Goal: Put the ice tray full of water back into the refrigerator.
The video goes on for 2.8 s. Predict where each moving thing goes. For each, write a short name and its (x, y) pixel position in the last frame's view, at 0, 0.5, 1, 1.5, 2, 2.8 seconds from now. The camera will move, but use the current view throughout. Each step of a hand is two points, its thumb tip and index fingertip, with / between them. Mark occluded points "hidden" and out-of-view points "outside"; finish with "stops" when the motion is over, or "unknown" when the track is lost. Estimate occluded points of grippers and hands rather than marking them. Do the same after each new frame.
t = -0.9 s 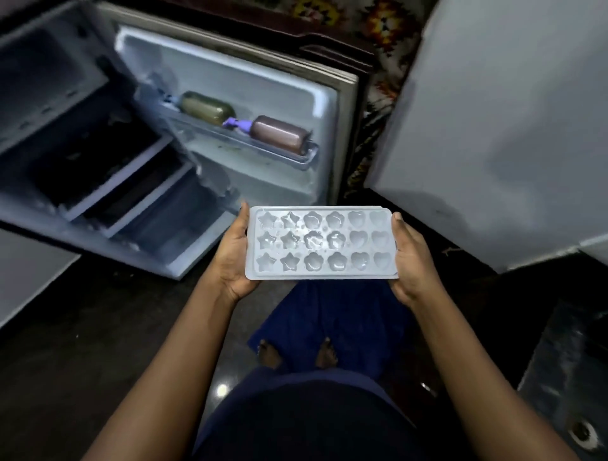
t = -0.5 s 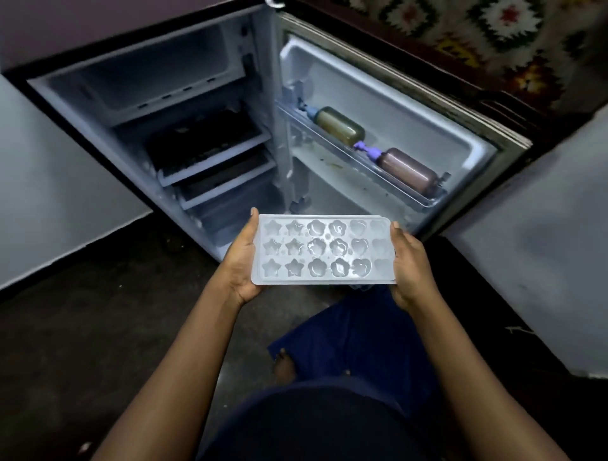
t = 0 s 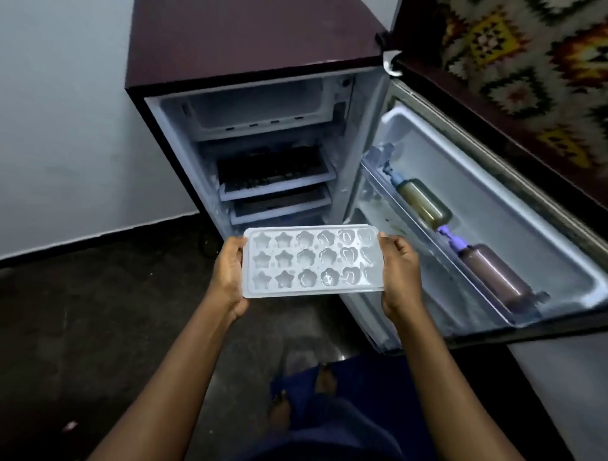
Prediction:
white ice tray with shaped molds: (313, 260) (292, 203) (282, 167) (274, 135) (265, 122) (264, 113)
left hand: (244, 244)/(271, 246) (229, 200)/(242, 195) (228, 169)/(239, 158) (230, 130)/(236, 127) (223, 114)/(225, 118) (259, 139)/(241, 109)
right hand: (380, 239)/(373, 245) (340, 187)/(337, 179) (327, 153)/(328, 146) (308, 119)/(304, 122) (304, 99)/(306, 112) (296, 131)/(300, 113)

